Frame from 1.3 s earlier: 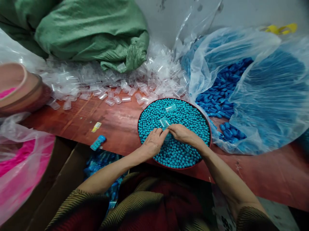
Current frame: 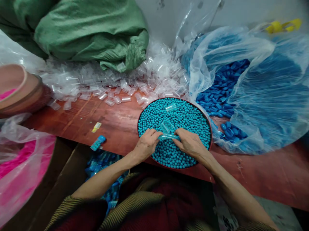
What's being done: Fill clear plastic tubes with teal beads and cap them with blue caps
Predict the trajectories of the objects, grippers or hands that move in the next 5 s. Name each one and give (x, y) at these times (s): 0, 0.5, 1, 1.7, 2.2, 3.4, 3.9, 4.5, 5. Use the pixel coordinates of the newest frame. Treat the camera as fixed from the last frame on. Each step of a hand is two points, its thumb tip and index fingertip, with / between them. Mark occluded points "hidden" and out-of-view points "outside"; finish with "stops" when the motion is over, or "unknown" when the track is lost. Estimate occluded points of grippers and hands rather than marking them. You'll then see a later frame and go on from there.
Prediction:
left hand: (157, 138)/(161, 135) (163, 143)/(167, 138) (156, 141)/(159, 137) (161, 140)/(164, 133) (161, 139)/(167, 123) (164, 138)/(170, 121) (155, 136)/(160, 119) (161, 136)/(164, 118) (170, 135)/(165, 117)
right hand: (174, 139)/(174, 137) (171, 138)/(166, 137) (166, 131)/(167, 129) (171, 125)/(170, 120) (169, 127)/(163, 122) (174, 123)/(168, 119) (164, 151)/(163, 148) (178, 112)/(175, 111) (179, 106)/(173, 108)

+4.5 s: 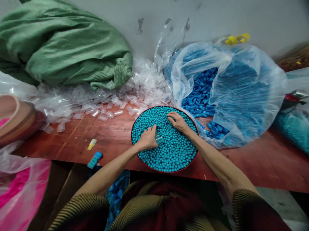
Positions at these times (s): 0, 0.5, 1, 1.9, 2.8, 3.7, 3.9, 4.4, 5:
blue cap: hidden hidden hidden hidden hidden hidden hidden (178, 132) (163, 137)
left hand: (155, 144)/(156, 126) (163, 141)/(157, 125) (166, 138)/(165, 125) (162, 138)/(160, 125) (161, 139)/(160, 135) (161, 140)/(160, 137) (159, 139)/(158, 137) (160, 142)/(159, 138) (161, 141)/(159, 139)
right hand: (167, 119)/(164, 118) (168, 113)/(163, 116) (166, 115)/(161, 118) (155, 131)/(153, 123) (189, 107)/(188, 109) (182, 121)/(181, 121) (178, 127)/(178, 125) (179, 134)/(173, 133) (167, 139)/(163, 135)

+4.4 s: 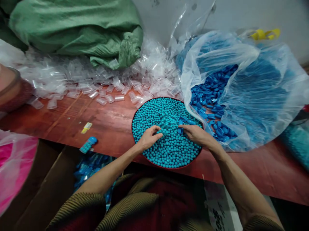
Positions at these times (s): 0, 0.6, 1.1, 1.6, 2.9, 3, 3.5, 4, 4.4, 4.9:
clear plastic tube: (161, 132) (160, 132) (162, 132) (163, 134) (162, 135) (163, 136) (163, 137) (165, 137) (167, 139) (164, 142)
blue cap: (181, 128) (165, 131) (166, 129) (171, 126) (172, 130) (167, 131) (165, 133) (166, 134) (167, 133) (163, 136)
left hand: (162, 135)/(161, 132) (164, 135)/(161, 133) (165, 135)/(163, 132) (161, 130)/(166, 129) (166, 134)/(166, 131) (168, 135)/(167, 130) (168, 135)/(168, 128) (168, 136)/(168, 129) (169, 140)/(170, 125) (167, 139)/(168, 135)
right hand: (183, 130)/(176, 128) (170, 133)/(165, 129) (170, 130)/(164, 127) (175, 129)/(171, 124) (178, 133)/(174, 131) (175, 133)/(171, 131) (172, 138)/(166, 137) (174, 133)/(174, 123) (158, 147)/(168, 122) (155, 149)/(160, 126)

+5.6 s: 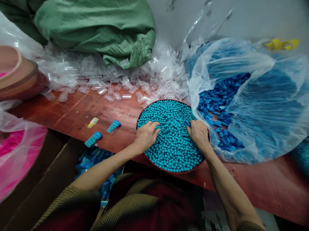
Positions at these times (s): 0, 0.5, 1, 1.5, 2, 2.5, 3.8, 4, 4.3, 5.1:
clear plastic tube: hidden (168, 128) (166, 126) (166, 132) (167, 137) (170, 139) (113, 130) stops
blue cap: (188, 124) (181, 129) (179, 127) (169, 130) (169, 134) (170, 134) (118, 126) stops
left hand: (157, 129)/(158, 125) (169, 132)/(169, 128) (165, 127)/(166, 125) (169, 133)/(171, 125) (171, 136)/(172, 131) (171, 138)/(174, 128) (142, 128)/(144, 124) (168, 130)/(171, 128) (191, 113)/(200, 111) (192, 102)/(190, 104)
right hand: (189, 126)/(189, 126) (183, 132)/(179, 126) (182, 130)/(178, 127) (174, 133)/(170, 132) (178, 136)/(175, 127) (162, 147)/(171, 126) (185, 126)/(182, 121) (197, 119)/(195, 114) (202, 115)/(198, 116) (208, 109)/(203, 108)

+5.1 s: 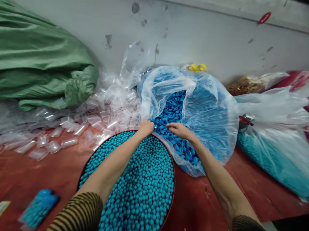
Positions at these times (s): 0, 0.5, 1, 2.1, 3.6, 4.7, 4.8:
clear plastic tube: hidden hidden hidden (132, 164) (121, 177) (124, 178) (127, 183)
blue cap: hidden hidden hidden (147, 148) (141, 158) (132, 173) (127, 176)
left hand: (151, 126)/(151, 128) (151, 127)/(151, 129) (153, 127)/(154, 128) (128, 171)/(127, 166) (120, 183)/(118, 178) (123, 187)/(126, 175) (125, 187)/(127, 172)
right hand: (168, 129)/(164, 128) (189, 108)/(195, 106) (169, 117)/(170, 114) (148, 151)/(148, 146) (138, 165)/(141, 164) (131, 177)/(128, 171) (128, 179)/(126, 174)

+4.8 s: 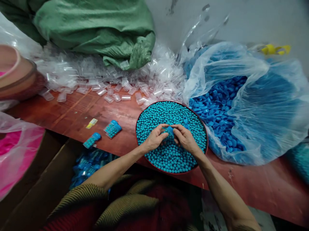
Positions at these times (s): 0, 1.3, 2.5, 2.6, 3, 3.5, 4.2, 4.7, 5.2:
clear plastic tube: (168, 135) (168, 136) (121, 130) (120, 132) (120, 139) stops
blue cap: (169, 130) (170, 132) (124, 130) (123, 131) (118, 134) stops
blue cap: (186, 121) (186, 121) hidden hidden (175, 122) (176, 122) (172, 123) (171, 127) (172, 126)
left hand: (169, 134)/(170, 127) (170, 137)/(170, 125) (126, 127)/(125, 120) (139, 125)/(138, 121) (168, 129)/(167, 124) (170, 126)/(170, 124) (172, 129)/(172, 117) (173, 129)/(173, 124) (172, 132)/(173, 119)
right hand: (174, 130)/(169, 128) (167, 142)/(169, 127) (183, 122)/(188, 116) (182, 121)/(187, 116) (176, 125)/(173, 119) (181, 125)/(176, 121) (175, 124)/(173, 125) (177, 132)/(173, 128) (168, 138)/(171, 120)

